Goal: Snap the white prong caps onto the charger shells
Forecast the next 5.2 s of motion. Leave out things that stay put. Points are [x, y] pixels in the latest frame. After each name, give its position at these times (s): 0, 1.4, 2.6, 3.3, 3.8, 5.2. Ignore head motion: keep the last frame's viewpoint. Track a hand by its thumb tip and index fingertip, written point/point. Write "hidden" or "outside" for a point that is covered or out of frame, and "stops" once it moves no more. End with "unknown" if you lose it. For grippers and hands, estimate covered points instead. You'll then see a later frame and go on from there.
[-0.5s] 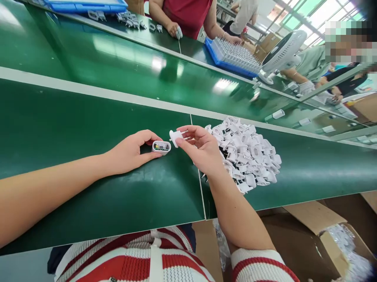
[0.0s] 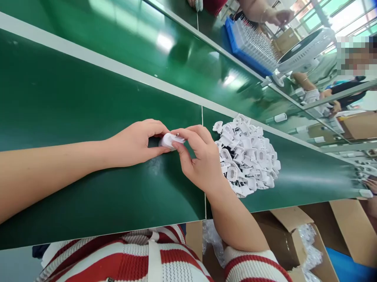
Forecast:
white charger shell: [164, 143] [174, 143] [168, 147] [197, 144] [246, 138] [215, 5]
white prong cap: [173, 141] [177, 154] [169, 144] [199, 135] [259, 117] outside
left hand: [173, 149]/[172, 141] [162, 146]/[183, 140] [161, 159]/[195, 144] unknown
right hand: [178, 141]/[170, 135] [177, 151]/[183, 126] [156, 159]/[170, 138] [178, 153]/[194, 121] [215, 169]/[257, 160] [192, 138]/[201, 133]

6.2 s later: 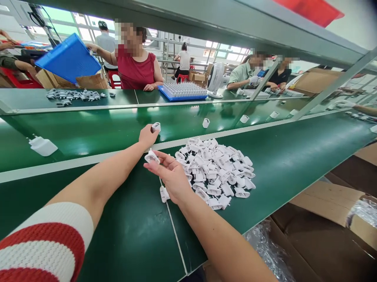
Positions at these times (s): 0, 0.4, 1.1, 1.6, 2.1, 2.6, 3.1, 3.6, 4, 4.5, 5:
white charger shell: [156, 128] [127, 184] [117, 201] [115, 207] [112, 205] [110, 207] [104, 209] [99, 210] [97, 211] [91, 213] [78, 222]
white prong cap: [152, 158] [131, 177] [38, 217] [12, 221] [21, 220] [33, 224] [46, 224] [33, 226] [24, 228] [23, 229] [25, 240]
left hand: [158, 131]/[156, 128] [136, 186]/[136, 177] [136, 209]/[130, 196] [136, 219]/[134, 186] [131, 214]/[138, 188] [132, 208]/[137, 202] [133, 207]/[138, 202] [132, 206]/[136, 205] [132, 207]/[135, 206] [132, 207]/[135, 206] [133, 209]/[137, 199]
right hand: [151, 161]/[152, 153] [148, 166]/[152, 156] [128, 189]/[137, 172] [133, 186]/[141, 174] [136, 185]/[136, 177] [133, 193]/[125, 190] [130, 197]/[120, 199] [130, 199]/[119, 201] [127, 198]/[117, 200] [128, 199]/[116, 202] [128, 199]/[121, 194]

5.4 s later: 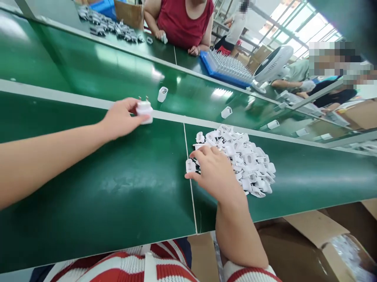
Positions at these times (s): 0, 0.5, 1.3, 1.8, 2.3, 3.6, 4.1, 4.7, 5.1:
white charger shell: [145, 115] [126, 102] [80, 72] [80, 72] [80, 72] hidden hidden hidden hidden
white prong cap: [144, 106] [123, 93] [73, 61] [73, 61] hidden hidden hidden hidden hidden
white charger shell: [163, 94] [163, 94] [160, 159] [154, 160] [151, 162] [142, 161] stops
white prong cap: [191, 166] [175, 152] [167, 145] [170, 151] [161, 155] [154, 159] stops
right hand: [187, 172]/[191, 157] [182, 155]/[182, 155] [172, 153]/[169, 147] [162, 163]/[174, 145] [164, 158]/[161, 152] [160, 157]/[155, 157] stops

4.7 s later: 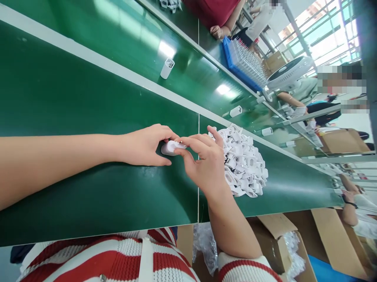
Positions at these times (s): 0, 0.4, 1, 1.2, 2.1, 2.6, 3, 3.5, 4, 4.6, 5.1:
white charger shell: [167, 149] [171, 149] [176, 126] [160, 64] outside stops
white prong cap: [175, 146] [179, 145] [183, 120] [166, 55] hidden hidden hidden hidden hidden hidden outside
white charger shell: [167, 68] [167, 68] [167, 68] [167, 68] [119, 18] [182, 143] [179, 144] [174, 143] [172, 143] [173, 142] [170, 76]
white prong cap: hidden hidden hidden [216, 129] [216, 132] [219, 127] [198, 137] [184, 139] [181, 140] [182, 139] [174, 61]
left hand: [171, 162]/[178, 148] [172, 142]/[179, 148] [181, 130]/[178, 122] [165, 74]/[160, 66] [141, 42]/[109, 22] [178, 153]/[179, 141] [177, 153]/[176, 143] [177, 152]/[174, 145] [177, 151]/[175, 146] [178, 150]/[176, 145] [162, 89]/[152, 80]
right hand: [182, 143]/[177, 144] [182, 144]/[178, 143] [197, 137]/[204, 123] [206, 140]/[207, 131] [201, 137]/[212, 125] [210, 129]/[209, 120] [193, 142]/[190, 137] [186, 139]/[180, 137] [184, 140]/[178, 138] [183, 139]/[176, 139] [204, 137]/[211, 123]

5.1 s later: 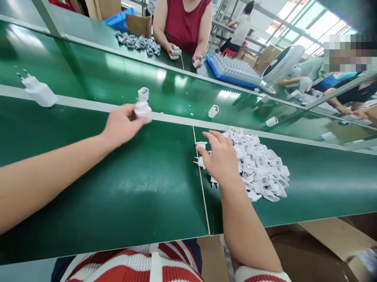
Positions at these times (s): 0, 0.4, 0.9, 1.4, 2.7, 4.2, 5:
white charger shell: [143, 114] [108, 75] [108, 75] [108, 75] hidden hidden hidden
white prong cap: [142, 107] [104, 66] [104, 66] [104, 66] hidden hidden hidden
white charger shell: [143, 94] [143, 94] [154, 112] [165, 153] [154, 156] [135, 160] [149, 137]
white prong cap: [201, 146] [200, 141] [197, 141] [181, 145] [157, 154] [128, 158] [151, 133]
left hand: [150, 118]/[144, 113] [151, 85]/[141, 91] [162, 120]/[153, 112] [171, 161]/[170, 153] [171, 163]/[168, 159] [171, 161]/[165, 160] [169, 142]/[166, 137]
right hand: [196, 147]/[200, 134] [198, 146]/[195, 138] [190, 150]/[195, 131] [180, 149]/[177, 138] [171, 150]/[168, 151] [165, 153]/[162, 151] [172, 152]/[181, 125]

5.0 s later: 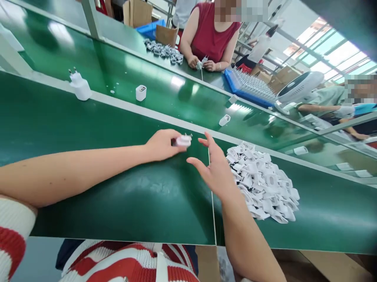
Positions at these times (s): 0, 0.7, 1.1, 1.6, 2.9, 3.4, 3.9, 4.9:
white charger shell: [181, 143] [160, 91] stops
white prong cap: [186, 139] [158, 83] stops
white charger shell: [141, 93] [135, 86] [188, 153] [183, 162] [180, 163] [179, 164] [181, 165] [161, 94]
white prong cap: hidden [203, 149] [202, 149] [188, 162] [191, 161] [192, 162] [192, 164] [162, 86]
left hand: [187, 147]/[183, 142] [151, 89]/[127, 76] [185, 157]/[187, 144] [189, 169]/[187, 164] [189, 168]/[188, 166] [186, 168]/[186, 167] [186, 169]/[186, 168] [160, 83]/[145, 83]
right hand: [191, 158]/[203, 134] [212, 156]/[206, 144] [210, 153]/[205, 149] [191, 161]/[188, 157] [193, 160]/[186, 161] [188, 162]/[183, 159] [190, 163]/[183, 160] [211, 159]/[210, 151]

